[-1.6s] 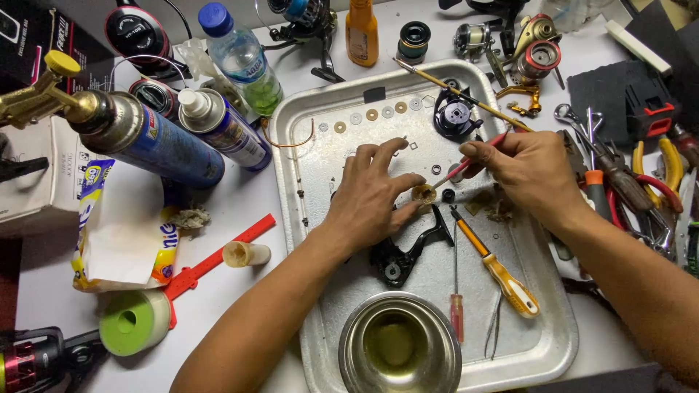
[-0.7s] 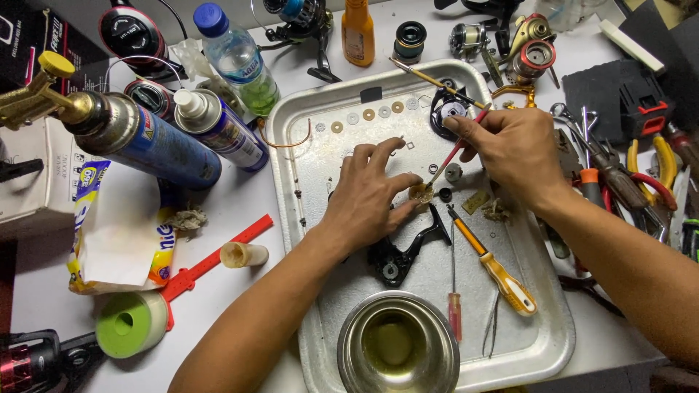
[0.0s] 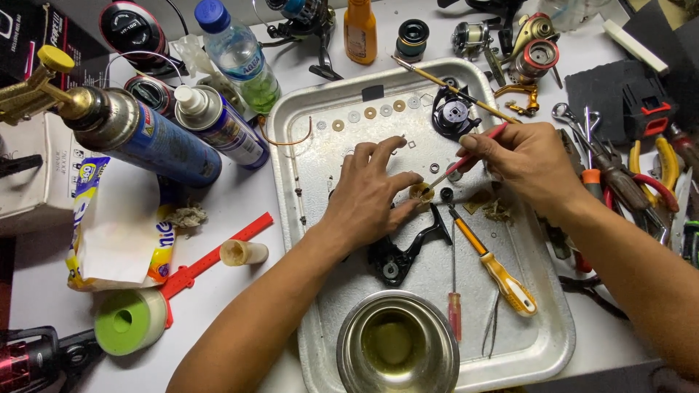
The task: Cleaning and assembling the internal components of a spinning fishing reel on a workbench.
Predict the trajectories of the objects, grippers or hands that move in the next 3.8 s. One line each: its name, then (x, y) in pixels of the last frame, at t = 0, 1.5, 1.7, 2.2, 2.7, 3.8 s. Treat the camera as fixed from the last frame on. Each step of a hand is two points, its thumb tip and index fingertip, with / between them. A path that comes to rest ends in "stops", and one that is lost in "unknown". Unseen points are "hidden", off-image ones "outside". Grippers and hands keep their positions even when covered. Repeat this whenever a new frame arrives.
red-handled small paintbrush: (466, 158) (472, 167) (471, 171) (492, 183) (489, 184) (480, 179)
right hand: (466, 140)/(459, 152) (472, 159)/(466, 166) (473, 167)/(467, 167) (498, 188)/(486, 179) (500, 190)/(482, 181) (479, 187)/(466, 176)

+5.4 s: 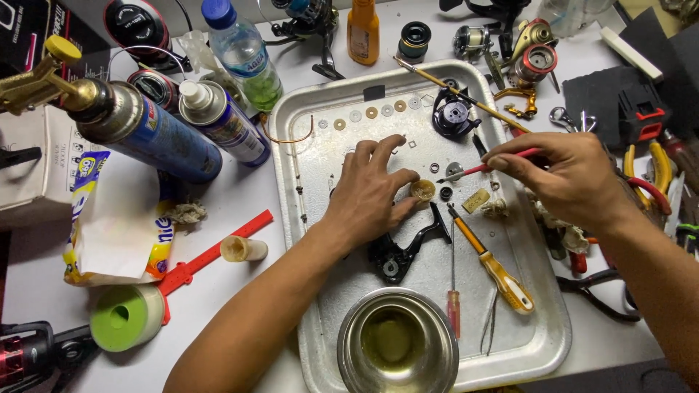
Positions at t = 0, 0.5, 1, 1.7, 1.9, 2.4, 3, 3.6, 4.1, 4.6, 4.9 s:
red-handled small paintbrush: (486, 167) (474, 167) (473, 155) (454, 147) (455, 144) (464, 151) (477, 154) (473, 169) (495, 187) (628, 122) (595, 183)
left hand: (419, 203)/(413, 179) (420, 202)/(414, 178) (420, 202)/(415, 179) (416, 198)/(411, 183) (415, 198)/(411, 182) (420, 202)/(416, 178) (421, 203)/(415, 179) (423, 202)/(416, 179) (420, 202)/(416, 178) (421, 198)/(417, 154) (425, 188)/(423, 148)
right hand: (498, 164)/(490, 158) (480, 162)/(476, 156) (478, 138)/(478, 147) (448, 120)/(460, 149) (454, 115)/(462, 145) (466, 129)/(465, 149) (477, 141)/(478, 147) (482, 162)/(478, 163) (503, 189)/(499, 181) (657, 131)/(624, 114) (559, 231)/(573, 175)

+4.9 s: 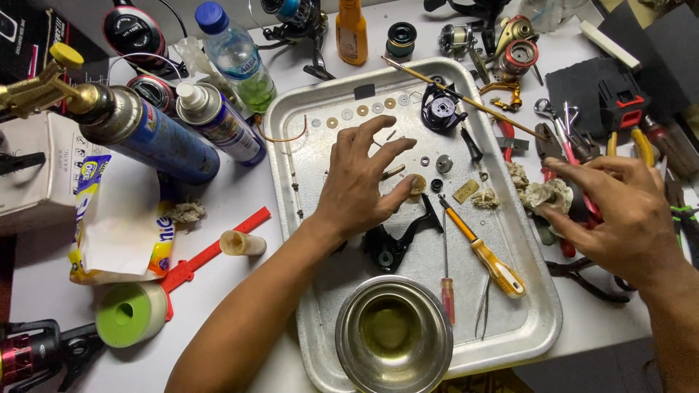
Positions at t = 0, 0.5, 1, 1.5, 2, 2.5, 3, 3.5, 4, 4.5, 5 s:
red-handled small paintbrush: (576, 169) (599, 165) (463, 125) (474, 130) (455, 145) (592, 141) (466, 176) (424, 171) (469, 159) (634, 167) (493, 151)
crumpled dirty tissue: (547, 198) (554, 192) (383, 165) (403, 173) (433, 186) (555, 168) (437, 213) (403, 199) (433, 196) (559, 217) hidden
left hand: (413, 180)/(410, 142) (448, 213)/(452, 167) (396, 158)/(405, 166) (406, 171)/(400, 164) (435, 186)/(429, 140) (365, 225)/(363, 180) (432, 235)/(439, 203) (404, 208)/(405, 216) (431, 212)/(436, 208) (366, 253)/(366, 215) (369, 273)/(394, 224)
right hand: (545, 217)/(554, 163) (569, 196)/(586, 169) (440, 159)/(452, 139) (453, 167)/(463, 145) (429, 192)/(443, 160) (558, 171)/(572, 149) (442, 224)/(455, 197) (407, 228)/(413, 188) (447, 210)/(455, 178) (596, 206)/(608, 171) (487, 182)/(471, 154)

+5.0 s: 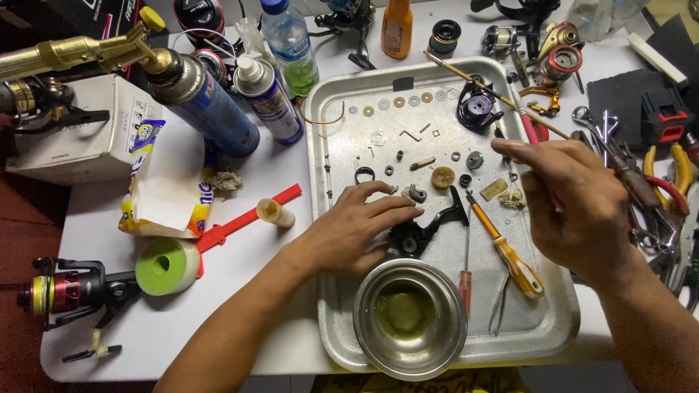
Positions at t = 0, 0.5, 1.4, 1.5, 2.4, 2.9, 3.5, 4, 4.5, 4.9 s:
red-handled small paintbrush: (533, 140) (541, 155) (489, 166) (489, 172) (489, 174) (509, 194) stops
clean white tissue: hidden hidden hidden hidden hidden hidden (121, 202) (489, 157) (442, 175) (457, 166)
yellow and blue tissue pack: (167, 181) (167, 181) (167, 181) (167, 181) (167, 181) (167, 181) (162, 209) (163, 189) stops
left hand: (392, 254)/(422, 210) (382, 204)/(390, 186) (397, 227)/(405, 204) (398, 226)/(406, 204) (392, 220)/(395, 199) (217, 204)/(182, 171) (71, 223)/(75, 213) (512, 186)/(492, 67) (414, 143)/(406, 125) (461, 185)/(447, 143)
right hand: (523, 171)/(510, 142) (546, 194)/(522, 168) (509, 184)/(504, 160) (506, 189)/(498, 165) (499, 188)/(506, 157) (564, 152)/(552, 128) (557, 165)/(554, 145) (481, 162)/(501, 191) (467, 175)/(463, 168) (480, 139)/(470, 113)

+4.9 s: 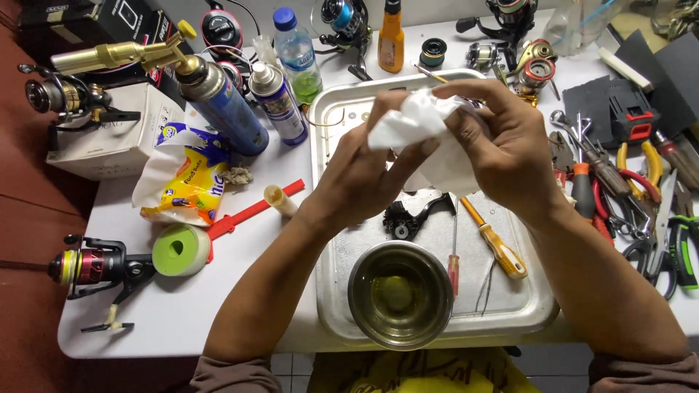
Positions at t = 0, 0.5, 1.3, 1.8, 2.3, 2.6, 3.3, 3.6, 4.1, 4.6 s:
clean white tissue: (428, 136) (462, 145) (416, 204) (421, 188) (428, 165) (396, 171) (404, 166) (399, 171) (400, 174) (411, 166)
black reel body housing: (406, 221) (406, 221) (404, 222) (414, 183) (387, 187) (383, 188) (386, 176) (377, 176) (380, 177) (390, 182)
left hand: (429, 146)/(418, 115) (396, 141)/(418, 87) (378, 143)/(384, 120) (389, 118)/(405, 107) (369, 137)/(395, 165) (373, 140)/(389, 153) (368, 134)/(388, 154) (352, 135)/(385, 155) (360, 142)/(391, 159) (371, 148)/(393, 162)
right hand: (447, 116)/(439, 96) (458, 130)/(449, 112) (428, 205)/(434, 214) (453, 199)/(447, 176) (454, 196)/(434, 133) (408, 193)/(403, 166) (415, 169)/(425, 163) (408, 172)/(403, 163) (413, 181)/(407, 169) (424, 169)/(422, 163)

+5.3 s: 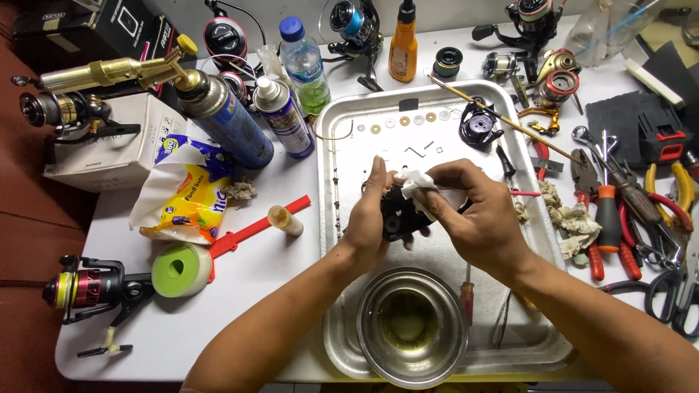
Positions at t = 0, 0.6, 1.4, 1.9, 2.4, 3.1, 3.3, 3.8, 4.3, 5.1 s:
clean white tissue: (417, 187) (406, 201) (433, 194) (449, 182) (463, 168) (445, 200) (448, 188) (444, 201) (445, 199) (450, 198)
black reel body housing: (402, 213) (405, 228) (411, 217) (416, 215) (405, 207) (428, 220) (427, 222) (415, 237) (410, 234) (407, 227)
left hand: (374, 159)/(414, 190) (375, 170)/(418, 199) (377, 186)/(425, 195) (389, 187)/(434, 211) (359, 164)/(403, 179) (402, 175)/(434, 180) (405, 175)/(436, 189) (414, 179)/(433, 195) (415, 176)/(431, 189) (409, 178)/(438, 210)
right hand: (421, 194)/(423, 178) (415, 204)/(410, 205) (425, 198)/(436, 189) (434, 181)/(450, 176) (456, 164)/(466, 162) (441, 200)/(447, 190) (438, 187)/(447, 178) (416, 204)/(428, 194) (413, 203)/(434, 185) (423, 203)/(456, 187)

